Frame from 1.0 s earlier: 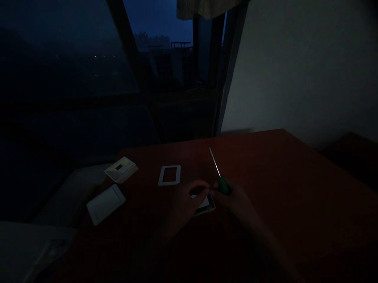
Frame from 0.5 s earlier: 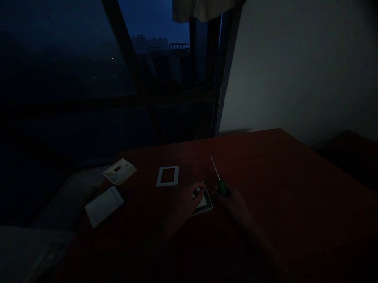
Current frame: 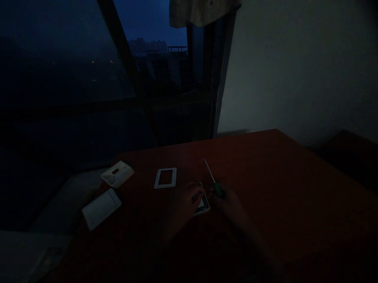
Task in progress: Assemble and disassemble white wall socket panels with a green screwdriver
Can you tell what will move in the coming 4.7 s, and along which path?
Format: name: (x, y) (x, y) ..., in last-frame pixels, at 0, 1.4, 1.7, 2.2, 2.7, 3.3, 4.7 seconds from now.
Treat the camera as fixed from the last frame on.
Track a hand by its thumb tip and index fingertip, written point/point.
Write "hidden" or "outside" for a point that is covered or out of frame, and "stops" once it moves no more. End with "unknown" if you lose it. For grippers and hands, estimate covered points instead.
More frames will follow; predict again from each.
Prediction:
green-handled screwdriver: (216, 184) (215, 184) (216, 184) (225, 183) (228, 178) (226, 178) (209, 180)
left hand: (201, 194)/(206, 193) (202, 194)/(207, 194) (194, 191)/(197, 190) (198, 213)/(192, 183) (199, 214)/(194, 186) stops
right hand: (211, 194)/(211, 192) (211, 194)/(211, 193) (211, 193)/(211, 193) (232, 190)/(221, 177) (233, 175)/(229, 169) (232, 177)/(227, 171) (208, 177)/(207, 170)

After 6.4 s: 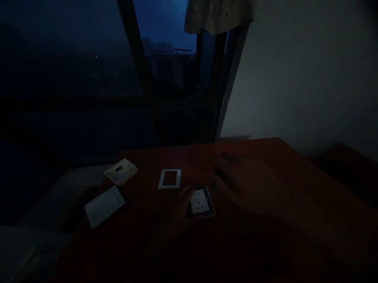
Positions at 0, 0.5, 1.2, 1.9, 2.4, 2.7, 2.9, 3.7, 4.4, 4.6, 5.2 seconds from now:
right hand: (216, 177)/(217, 172) (216, 179)/(214, 173) (212, 182)/(212, 177) (216, 180)/(212, 170) (211, 178)/(213, 174) (211, 182)/(209, 175) (210, 177)/(212, 171) (210, 181)/(207, 172) (210, 173)/(212, 170) (215, 182)/(209, 174) (211, 177)/(209, 170)

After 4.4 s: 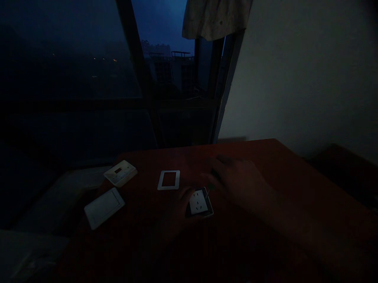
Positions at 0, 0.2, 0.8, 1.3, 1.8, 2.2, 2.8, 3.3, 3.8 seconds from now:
right hand: (209, 174)/(211, 171) (213, 183)/(208, 175) (209, 178)/(207, 171) (211, 178)/(210, 173) (212, 181)/(209, 175) (218, 183)/(211, 177) (214, 180)/(212, 173) (211, 175)/(220, 172) (211, 180)/(215, 175)

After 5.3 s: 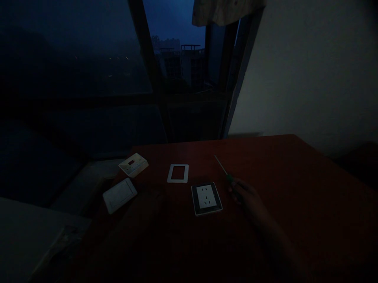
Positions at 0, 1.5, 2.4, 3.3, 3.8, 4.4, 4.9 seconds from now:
green-handled screwdriver: (229, 177) (229, 178) (228, 178) (228, 176) (227, 174) (212, 177) (207, 179)
right hand: (233, 183)/(228, 183) (231, 183)/(228, 182) (231, 183)/(227, 182) (233, 187)/(230, 179) (227, 167)/(229, 156) (210, 169)/(212, 163) (201, 173)/(205, 165)

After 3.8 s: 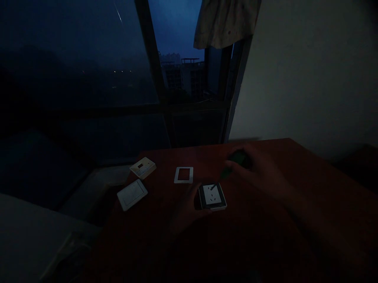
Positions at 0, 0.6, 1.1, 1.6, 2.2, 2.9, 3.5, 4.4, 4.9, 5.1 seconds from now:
green-handled screwdriver: (229, 169) (216, 172) (212, 175) (204, 174) (208, 172) (207, 174) stops
right hand: (229, 163)/(230, 155) (214, 166)/(215, 161) (206, 170)/(209, 164) (197, 173)/(201, 167) (205, 168)/(201, 162) (203, 172)/(201, 164) (201, 171)/(202, 164) (204, 172)/(200, 165) (201, 172)/(203, 165) (204, 176)/(198, 168)

